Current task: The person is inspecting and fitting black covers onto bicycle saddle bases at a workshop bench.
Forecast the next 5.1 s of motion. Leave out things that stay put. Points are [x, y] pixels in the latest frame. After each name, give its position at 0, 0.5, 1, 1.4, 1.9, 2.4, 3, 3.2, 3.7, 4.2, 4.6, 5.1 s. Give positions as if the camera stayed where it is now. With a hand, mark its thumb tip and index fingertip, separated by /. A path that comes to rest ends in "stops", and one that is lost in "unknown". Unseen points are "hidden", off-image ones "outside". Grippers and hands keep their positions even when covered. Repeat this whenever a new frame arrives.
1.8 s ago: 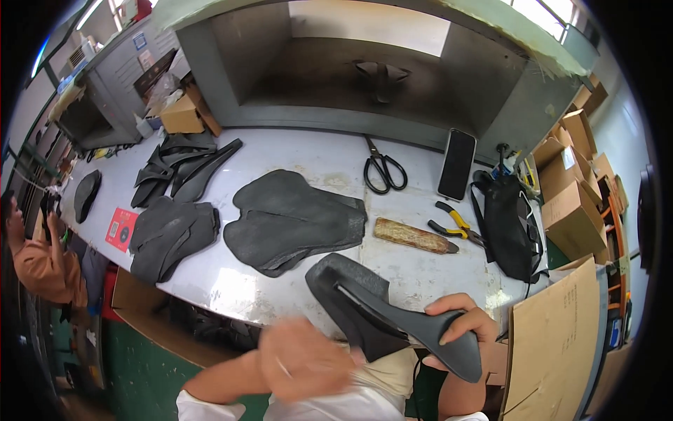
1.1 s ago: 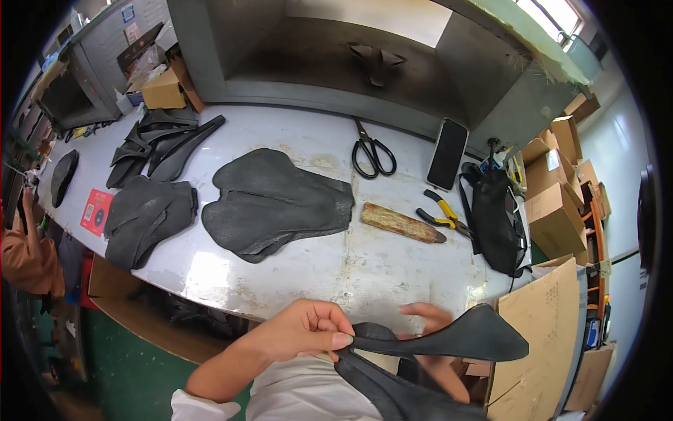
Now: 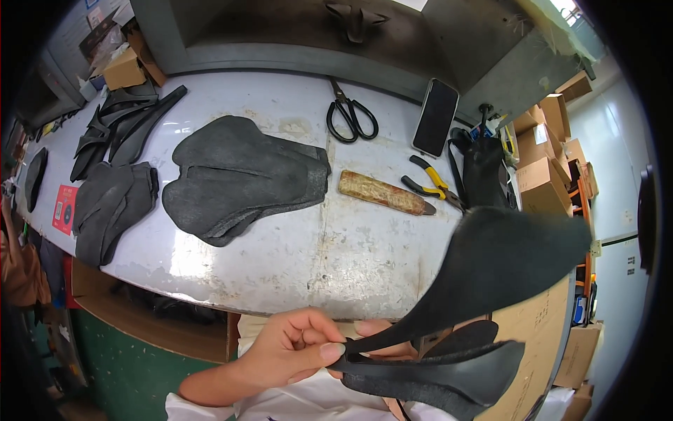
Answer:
black split bicycle saddle cover: [457, 326] [448, 348] [427, 340] [428, 333] [425, 324] [383, 328] [393, 324] [389, 324] [364, 361] [353, 373] [354, 377] [365, 369]
left hand: [338, 351]/[343, 345] [340, 360]/[344, 357] [340, 354]/[353, 344] [333, 359]/[352, 332] [334, 371]/[352, 340] [357, 318]/[343, 258] [361, 322]/[343, 270] [351, 327]/[331, 267] [343, 350]/[355, 296] [352, 366]/[380, 308] [354, 376]/[367, 341] [349, 368]/[372, 323]
right hand: [360, 365]/[361, 349] [356, 369]/[362, 363] [365, 358]/[367, 350] [362, 354]/[361, 343] [371, 338]/[366, 330] [389, 336]/[363, 334] [335, 325]/[323, 309] [357, 344]/[351, 327] [382, 348]/[394, 336] [357, 367]/[367, 362] [369, 380]/[380, 369] [356, 368]/[390, 328]

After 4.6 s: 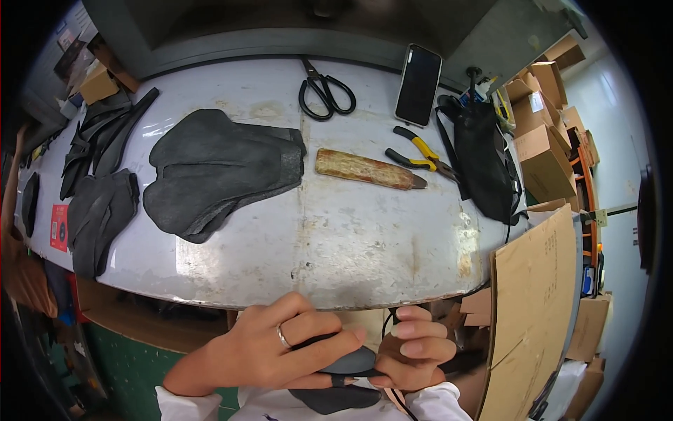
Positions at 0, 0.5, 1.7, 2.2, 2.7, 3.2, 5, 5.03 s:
black split bicycle saddle cover: [342, 374] [352, 365] [343, 280] [354, 343] [369, 356] [352, 370] [368, 365] [373, 362]
left hand: [341, 373]/[352, 335] [338, 363]/[356, 315] [170, 349]/[219, 340] [293, 363]/[317, 304] [337, 381]/[367, 335] [324, 395]/[359, 352] [330, 381]/[356, 344] [329, 386]/[355, 348]
right hand: [360, 376]/[371, 364] [346, 363]/[377, 320] [434, 300]/[415, 300] [367, 337]/[359, 327] [411, 327]/[385, 346] [395, 343]/[371, 358] [362, 362]/[367, 345] [372, 367]/[377, 343]

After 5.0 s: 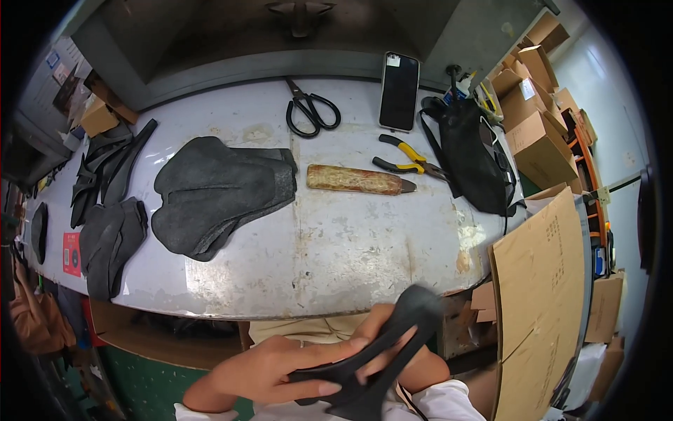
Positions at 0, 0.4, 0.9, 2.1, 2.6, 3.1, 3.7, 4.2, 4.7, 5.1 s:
black split bicycle saddle cover: [372, 360] [366, 343] [363, 350] [361, 322] [309, 270] [289, 259] [299, 247] [341, 275] [268, 305] [281, 311]
left hand: [332, 386]/[353, 348] [324, 369]/[332, 325] [328, 374]/[342, 332] [329, 354]/[324, 303] [288, 309]/[244, 260] [280, 301]/[234, 253] [290, 299]/[258, 252] [310, 334]/[285, 283] [296, 324]/[293, 283] [318, 339]/[315, 286]
right hand: [371, 365]/[375, 342] [344, 372]/[320, 342] [353, 346]/[333, 335] [362, 311]/[342, 271] [343, 340]/[338, 373] [339, 351]/[331, 363] [382, 336]/[376, 304] [371, 345]/[404, 334] [339, 323]/[336, 304] [324, 310]/[334, 310]

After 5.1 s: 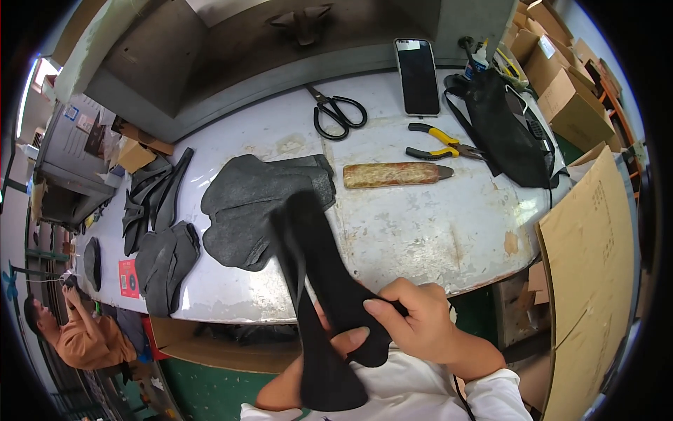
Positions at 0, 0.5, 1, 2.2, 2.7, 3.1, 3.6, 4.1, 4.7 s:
black split bicycle saddle cover: [328, 310] [312, 323] [340, 322] [310, 340] [306, 346] [335, 342] [336, 360] [350, 359] [344, 341]
left hand: [364, 335]/[362, 283] [366, 342]/[367, 316] [375, 351]/[356, 300] [300, 285]/[356, 287] [268, 289]/[345, 288] [309, 289]/[365, 288] [360, 319]/[365, 274] [354, 328]/[362, 307] [318, 311]/[353, 296]
right hand: [369, 306]/[380, 306] [377, 302]/[383, 313] [382, 303]/[386, 314] [370, 316]/[385, 319] [373, 316]/[377, 323] [375, 292]/[380, 295] [377, 289]/[377, 299] [367, 297]/[373, 302] [389, 344]/[391, 358]

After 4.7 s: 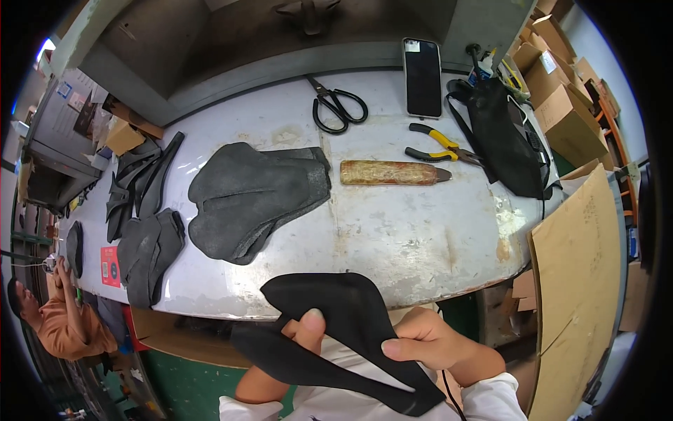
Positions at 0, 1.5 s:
black split bicycle saddle cover: [336, 342] [300, 273]
left hand: [312, 311]/[346, 296] [323, 310]/[328, 272]
right hand: [382, 346]/[383, 360] [385, 334]/[400, 288]

